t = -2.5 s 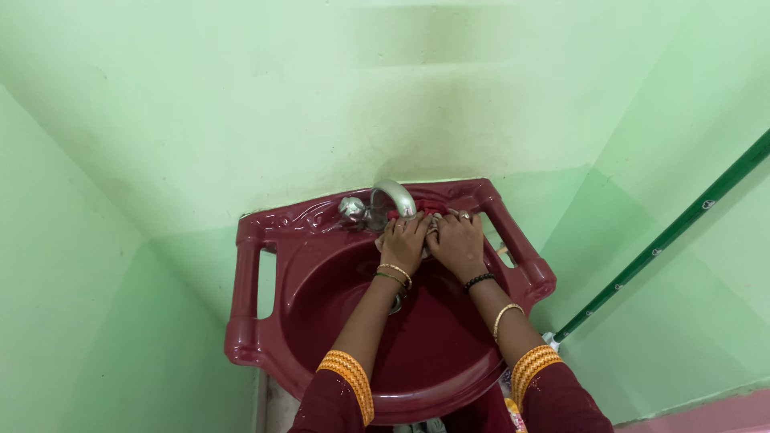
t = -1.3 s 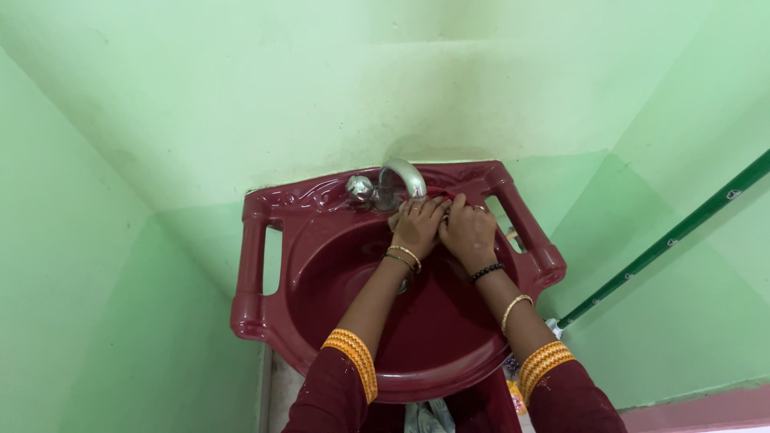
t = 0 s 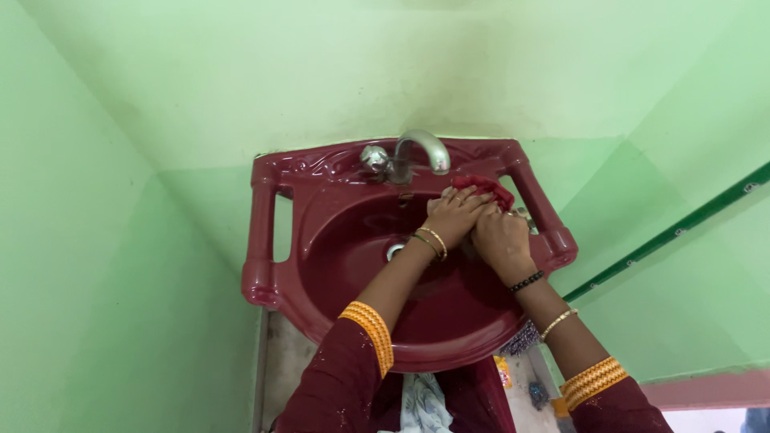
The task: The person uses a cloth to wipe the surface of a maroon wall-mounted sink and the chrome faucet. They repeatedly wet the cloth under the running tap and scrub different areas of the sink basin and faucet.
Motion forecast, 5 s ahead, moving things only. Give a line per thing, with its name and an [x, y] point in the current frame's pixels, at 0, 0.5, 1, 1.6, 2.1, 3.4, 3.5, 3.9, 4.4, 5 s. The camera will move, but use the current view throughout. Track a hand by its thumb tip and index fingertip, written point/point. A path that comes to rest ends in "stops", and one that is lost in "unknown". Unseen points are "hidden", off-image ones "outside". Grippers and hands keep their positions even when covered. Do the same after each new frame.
red and beige cloth: [481, 195] [436, 168] [446, 181] [455, 163] [453, 162] [454, 164] [454, 164] [458, 162] [466, 161] [460, 163]
left hand: [477, 219]/[493, 201] [444, 190]/[447, 172] [437, 193]/[440, 170] [438, 194]/[450, 166] [437, 193]/[446, 165] [437, 200]/[450, 169] [437, 200]/[450, 168] [438, 202]/[454, 170] [439, 204]/[465, 169] [439, 200]/[447, 161]
right hand: [479, 223]/[494, 215] [440, 205]/[461, 169] [440, 196]/[456, 153] [442, 187]/[466, 162] [441, 184]/[457, 165] [449, 175]/[465, 169] [450, 174]/[465, 169] [451, 176]/[464, 168] [458, 174]/[495, 159] [447, 180]/[479, 159]

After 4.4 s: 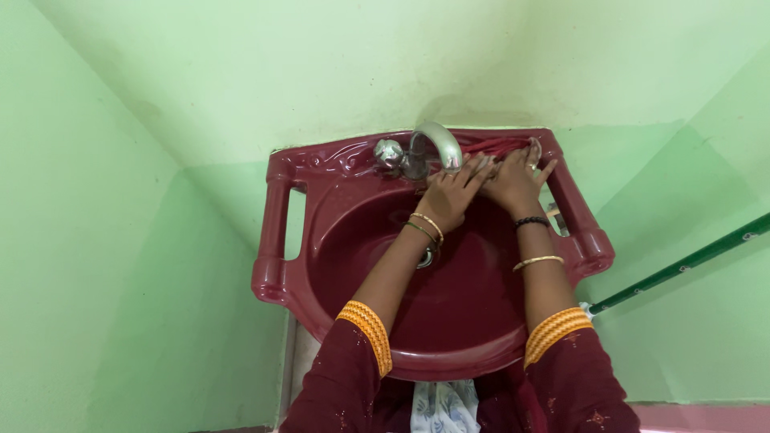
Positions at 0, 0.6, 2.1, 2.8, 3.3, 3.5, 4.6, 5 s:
red and beige cloth: [491, 154] [484, 156] [520, 186] [527, 295] [409, 328] [397, 331] [533, 269] [525, 264]
left hand: [461, 200]/[488, 163] [460, 196]/[470, 154] [509, 219]/[511, 205] [522, 326]/[516, 309] [407, 368]/[408, 353] [396, 374]/[392, 357] [569, 288]/[567, 284] [560, 288]/[552, 274]
right hand: [483, 168]/[523, 151] [470, 175]/[506, 151] [524, 219]/[535, 214] [527, 337]/[541, 318] [411, 381]/[428, 339] [400, 390]/[417, 345] [565, 267]/[568, 263] [573, 268]/[558, 251]

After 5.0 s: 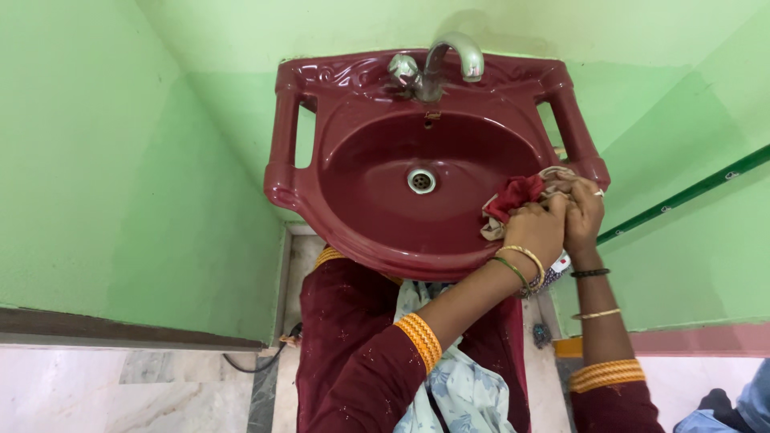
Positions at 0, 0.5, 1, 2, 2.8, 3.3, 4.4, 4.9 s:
red and beige cloth: [522, 198] [474, 205] [407, 238] [304, 185] [404, 241] [395, 235] [363, 134] [317, 170]
left hand: [551, 223]/[546, 209] [520, 218]/[508, 221] [433, 274]/[416, 261] [291, 227]/[301, 204] [419, 277]/[414, 255] [391, 246]/[386, 249] [354, 195]/[361, 165] [332, 215]/[327, 207]
right hand: [568, 202]/[556, 187] [508, 212]/[495, 203] [434, 256]/[432, 250] [301, 232]/[316, 219] [434, 284]/[433, 251] [410, 257]/[419, 261] [355, 181]/[367, 144] [339, 209]/[321, 193]

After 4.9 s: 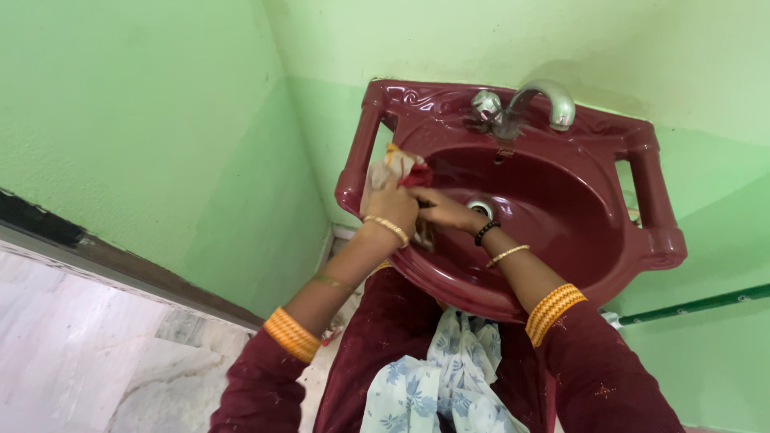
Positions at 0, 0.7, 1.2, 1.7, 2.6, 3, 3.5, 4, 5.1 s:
red and beige cloth: [403, 174] [358, 194] [391, 139] [435, 119] [416, 91] [416, 90] [438, 88] [444, 80] [391, 134]
left hand: [407, 219]/[403, 211] [377, 237]/[377, 208] [412, 192]/[409, 176] [443, 162]/[450, 147] [422, 127]/[418, 109] [416, 121]/[417, 100] [432, 124]/[441, 108] [436, 121]/[447, 101] [393, 167]/[400, 154]
right hand: [416, 215]/[400, 196] [388, 224]/[380, 191] [417, 183]/[414, 148] [453, 168]/[457, 130] [427, 129]/[424, 110] [420, 126]/[425, 99] [433, 122]/[463, 87] [449, 106]/[471, 77] [407, 156]/[402, 136]

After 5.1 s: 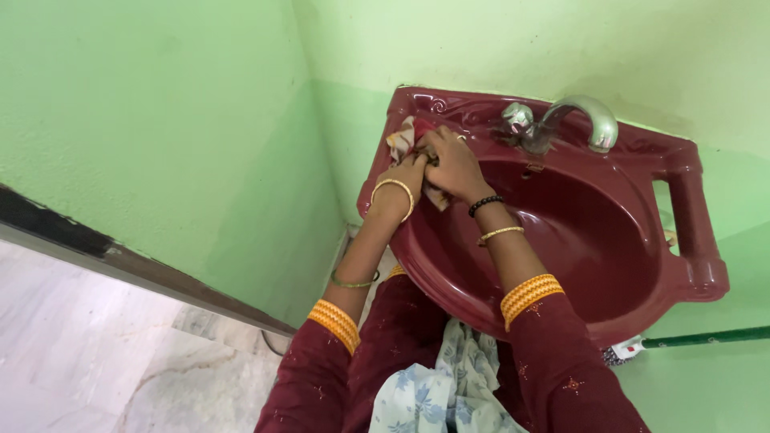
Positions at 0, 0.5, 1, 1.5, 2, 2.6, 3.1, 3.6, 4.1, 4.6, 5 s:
red and beige cloth: [413, 142] [396, 174] [370, 188] [376, 214] [430, 264] [507, 291] [587, 298] [628, 278] [631, 265] stops
left hand: [413, 175]/[421, 162] [408, 207]/[409, 197] [401, 236]/[395, 206] [413, 269]/[392, 238] [450, 316]/[452, 303] [521, 338]/[528, 323] [602, 332]/[610, 321] [663, 312]/[656, 309] [667, 295]/[660, 284] [662, 299]/[657, 290] [660, 301]/[656, 296]
right hand: [428, 166]/[424, 145] [418, 200]/[413, 186] [399, 210]/[384, 184] [397, 252]/[386, 224] [461, 317]/[458, 282] [525, 327]/[539, 309] [604, 302]/[620, 306] [663, 277]/[672, 277] [670, 274]/[675, 263] [674, 278]/[685, 269] [670, 279]/[684, 262]

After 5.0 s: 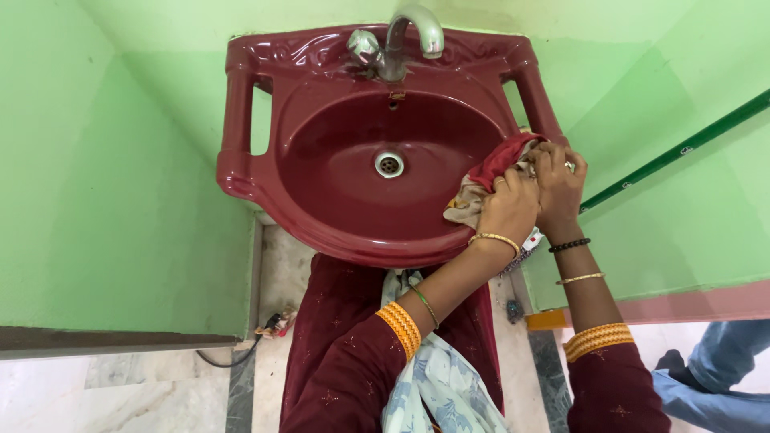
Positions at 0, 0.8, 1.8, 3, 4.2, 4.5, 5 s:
red and beige cloth: [497, 172] [485, 169] [402, 230] [220, 166] [257, 71] [254, 67] [259, 65]
left hand: [523, 194]/[519, 191] [498, 195]/[491, 167] [409, 262]/[402, 240] [239, 195]/[228, 166] [259, 113]/[245, 68] [263, 116]/[262, 76] [262, 104]/[275, 63]
right hand: [522, 171]/[529, 152] [501, 167]/[517, 147] [423, 263]/[428, 234] [255, 207]/[252, 185] [272, 117]/[278, 84] [265, 113]/[273, 77] [263, 108]/[282, 78]

